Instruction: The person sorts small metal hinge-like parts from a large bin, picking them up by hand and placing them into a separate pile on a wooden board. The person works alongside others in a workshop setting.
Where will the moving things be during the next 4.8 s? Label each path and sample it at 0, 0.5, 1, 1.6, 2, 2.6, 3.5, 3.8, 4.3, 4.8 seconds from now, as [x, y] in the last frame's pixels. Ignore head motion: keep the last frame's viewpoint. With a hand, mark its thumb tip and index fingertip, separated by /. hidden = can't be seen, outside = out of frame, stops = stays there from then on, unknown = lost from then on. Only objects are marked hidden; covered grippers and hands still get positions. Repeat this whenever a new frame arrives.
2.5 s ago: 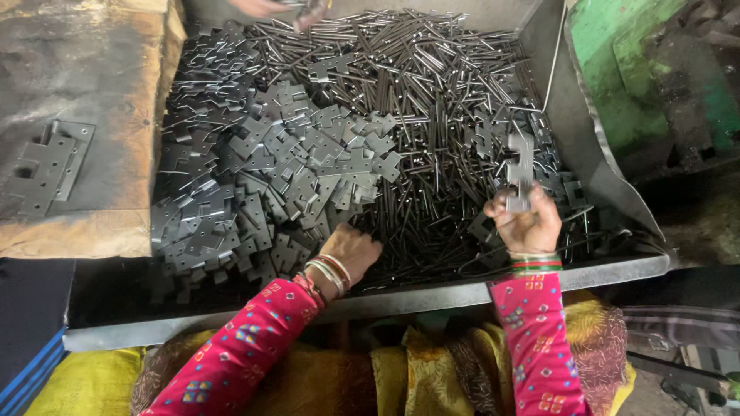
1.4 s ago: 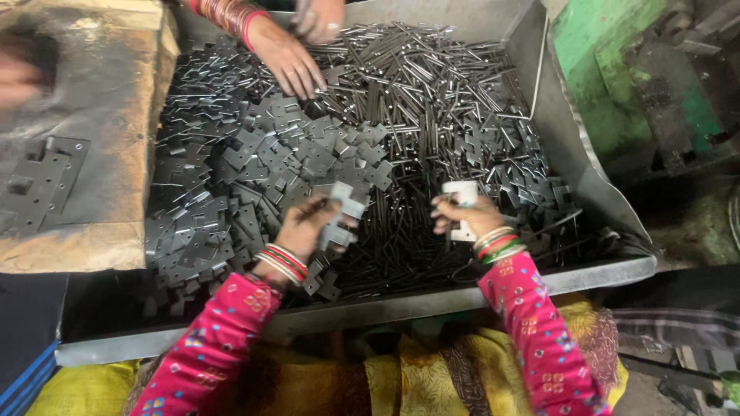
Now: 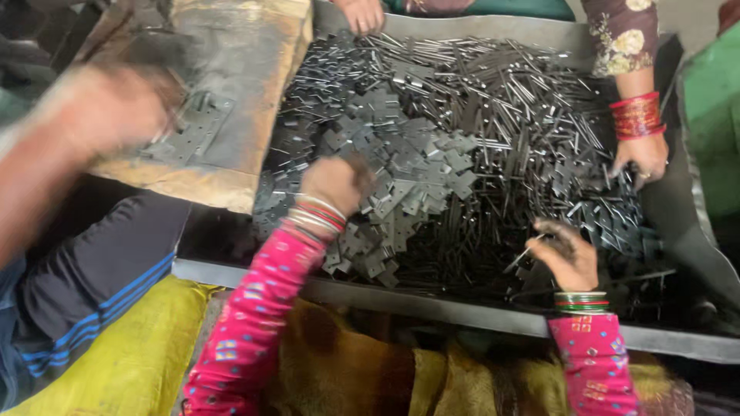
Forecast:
notched steel hinge leaf: [553, 240] [527, 242] [471, 252] [469, 249] [251, 106] [213, 138] hidden hidden hidden hidden
tabbed steel hinge leaf: hidden hidden [369, 172] [460, 249] [245, 107] [198, 136] hidden hidden hidden hidden
notched steel hinge leaf: hidden hidden hidden hidden hidden [533, 232] [489, 255] [584, 238] [538, 253] [361, 138]
tabbed steel hinge leaf: hidden hidden hidden hidden hidden hidden [419, 248] [431, 202] [440, 204] [353, 140]
steel hinge pin: hidden hidden hidden hidden hidden hidden hidden [539, 249] [505, 248] hidden
left hand: [363, 179]/[359, 178] [377, 222]/[375, 215] [382, 185]/[389, 167] [474, 268]/[463, 231] [249, 140]/[243, 127] [409, 242]/[410, 239] [432, 239]/[436, 230] [417, 197]/[418, 177] [425, 213]/[430, 195] [345, 162]/[350, 152]
right hand: [537, 246]/[541, 228] [503, 245]/[507, 241] [473, 262]/[478, 257] [482, 235]/[467, 229] [527, 251]/[541, 245] [562, 242]/[575, 222] [502, 271]/[497, 257] [561, 238]/[565, 234] [521, 250]/[511, 237] [520, 244]/[541, 244]

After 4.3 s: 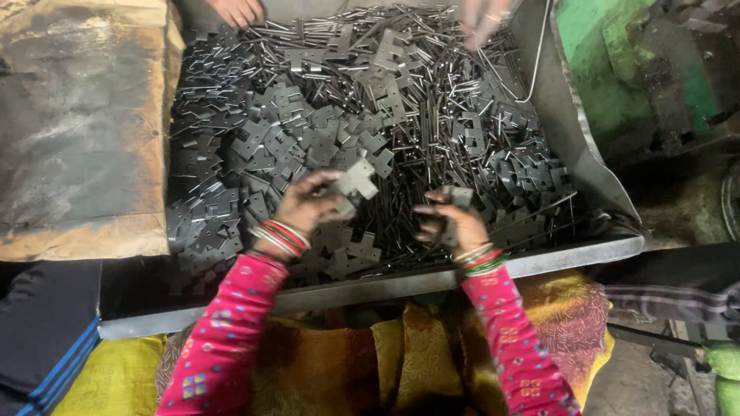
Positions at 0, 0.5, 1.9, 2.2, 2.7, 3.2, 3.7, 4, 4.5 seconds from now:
notched steel hinge leaf: [457, 206] [250, 136] hidden hidden hidden hidden hidden hidden hidden
tabbed steel hinge leaf: [353, 185] [241, 140] hidden hidden hidden hidden hidden hidden hidden
notched steel hinge leaf: hidden hidden [488, 178] [479, 200] [358, 181] [85, 147] [73, 144] hidden hidden
tabbed steel hinge leaf: hidden hidden [347, 179] [336, 171] [347, 180] [72, 147] [53, 149] hidden hidden
notched steel hinge leaf: hidden hidden hidden hidden hidden hidden [515, 182] [439, 198] [400, 206]
left hand: [340, 198]/[342, 178] [240, 166]/[243, 154] [327, 175]/[326, 155] [328, 187]/[324, 167] [345, 197]/[344, 169] [73, 157]/[46, 129] [310, 205]/[312, 210] [319, 201]/[313, 193] [323, 176]/[321, 168]
right hand: [441, 208]/[431, 197] [442, 200]/[462, 195] [469, 185]/[476, 180] [472, 186]/[459, 186] [455, 206]/[479, 216] [474, 192]/[490, 190] [570, 177]/[523, 176] [420, 204]/[427, 198] [398, 217]/[403, 211]

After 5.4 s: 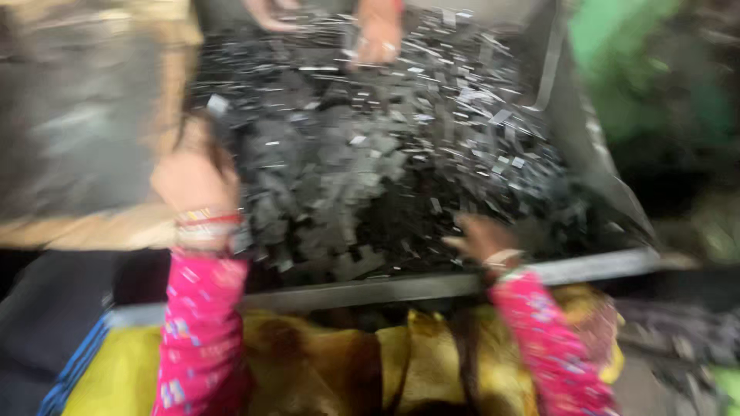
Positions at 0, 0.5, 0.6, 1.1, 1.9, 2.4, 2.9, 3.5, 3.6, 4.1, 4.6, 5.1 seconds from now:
long bent wire hook: [524, 214] [516, 212] [505, 214] [421, 237] [486, 171] [559, 169] [520, 179] [576, 193] [554, 196] [486, 181] [559, 208] [480, 217]
notched steel hinge leaf: [217, 121] [82, 171] [82, 171] hidden hidden hidden hidden hidden hidden hidden hidden hidden
tabbed steel hinge leaf: [208, 125] [45, 175] [45, 175] hidden hidden hidden hidden hidden hidden hidden hidden hidden
left hand: [216, 151]/[209, 126] [233, 147]/[222, 136] [321, 173]/[312, 165] [399, 237]/[417, 236] [429, 210]/[442, 179] [534, 182]/[525, 184] [433, 200]/[462, 172] [524, 215]/[537, 187] [494, 216]/[516, 188] [404, 205]/[428, 175] [497, 215]/[529, 198] [407, 230]/[438, 200]
right hand: [449, 241]/[459, 220] [480, 218]/[484, 210] [468, 217]/[474, 211] [406, 268]/[396, 247] [618, 235]/[645, 233] [632, 236]/[646, 230] [639, 236]/[651, 229] [638, 240]/[650, 231] [638, 240]/[649, 232] [645, 239]/[656, 228] [643, 242]/[653, 230] [641, 233]/[656, 227]

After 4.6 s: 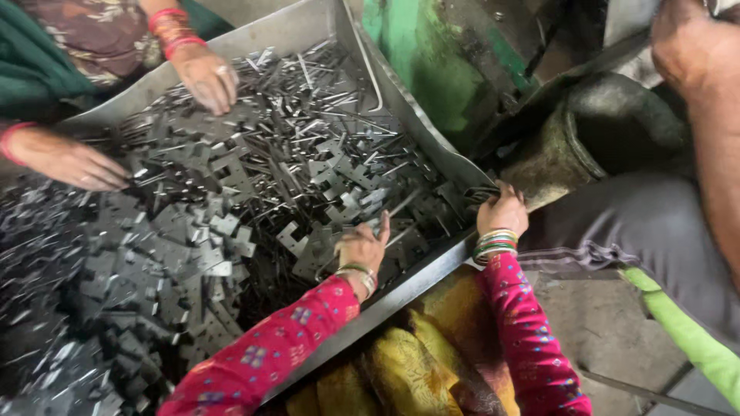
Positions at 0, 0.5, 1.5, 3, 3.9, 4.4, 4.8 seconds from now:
long bent wire hook: [393, 222] [315, 280] [84, 335] outside stops
notched steel hinge leaf: hidden hidden [347, 247] [287, 242] [291, 249] [241, 297] outside
tabbed steel hinge leaf: hidden hidden hidden [143, 313] [147, 316] [227, 303] outside
left hand: [364, 241]/[382, 211] [273, 313]/[289, 267] [114, 352]/[90, 349] [120, 315]/[133, 306] [117, 316]/[128, 304] [227, 322]/[216, 309] outside
right hand: [499, 197]/[502, 182] [495, 188]/[505, 176] [313, 277]/[334, 266] [277, 255]/[290, 242] [271, 259]/[280, 252] [244, 285]/[246, 280] [290, 299]/[305, 265]

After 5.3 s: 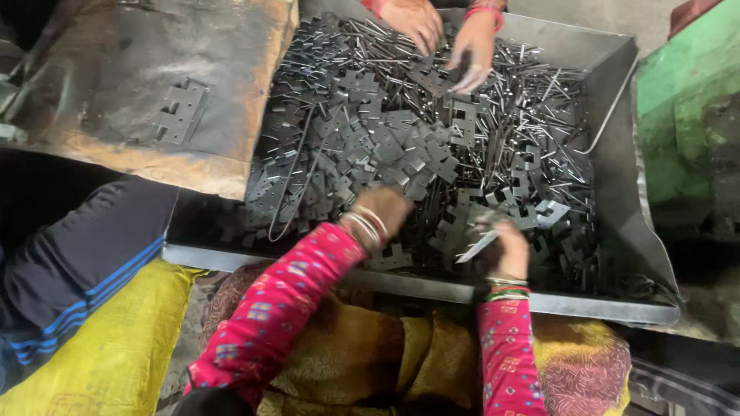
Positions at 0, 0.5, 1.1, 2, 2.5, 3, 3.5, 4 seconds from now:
notched steel hinge leaf: [480, 237] [434, 248] [502, 250] [234, 79] hidden hidden hidden hidden
tabbed steel hinge leaf: hidden hidden [413, 183] [222, 79] hidden hidden hidden hidden
notched steel hinge leaf: hidden hidden hidden hidden [530, 238] [431, 248] [477, 244] [296, 73]
tabbed steel hinge leaf: hidden hidden hidden hidden hidden hidden [431, 196] [287, 77]
left hand: [395, 210]/[395, 212] [398, 229]/[390, 220] [414, 169]/[408, 163] [269, 115]/[254, 101] [389, 220]/[386, 224] [403, 206]/[399, 208] [448, 197]/[448, 177] [277, 124]/[275, 117]
right hand: [502, 222]/[489, 211] [423, 262]/[428, 253] [510, 228]/[499, 227] [449, 233]/[476, 216] [517, 234]/[510, 224] [439, 260]/[438, 254] [493, 218]/[479, 218] [446, 232]/[470, 225]

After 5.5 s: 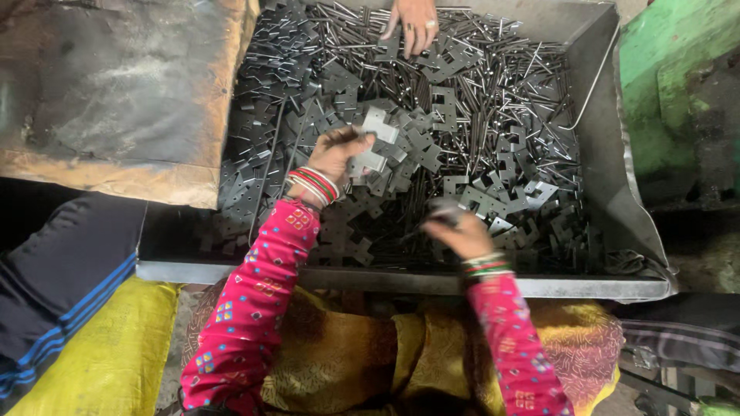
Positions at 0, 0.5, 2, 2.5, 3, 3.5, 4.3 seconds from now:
notched steel hinge leaf: [443, 215] [427, 217] [141, 96] hidden hidden hidden hidden
tabbed steel hinge leaf: [373, 144] [416, 214] [120, 96] hidden hidden hidden hidden
notched steel hinge leaf: hidden hidden hidden [424, 229] [486, 225] [316, 133] [150, 118]
tabbed steel hinge leaf: hidden hidden hidden [382, 180] [390, 166] [305, 133] [129, 120]
left hand: [372, 136]/[372, 129] [423, 228]/[418, 217] [384, 200]/[383, 199] [387, 165]/[386, 159] [385, 155]/[391, 155] [314, 166]/[309, 168] [351, 218]/[348, 210]
right hand: [428, 229]/[431, 216] [441, 211]/[432, 208] [424, 244]/[433, 235] [436, 244]/[437, 235] [490, 211]/[482, 207] [435, 211]/[458, 204] [510, 222]/[512, 200]

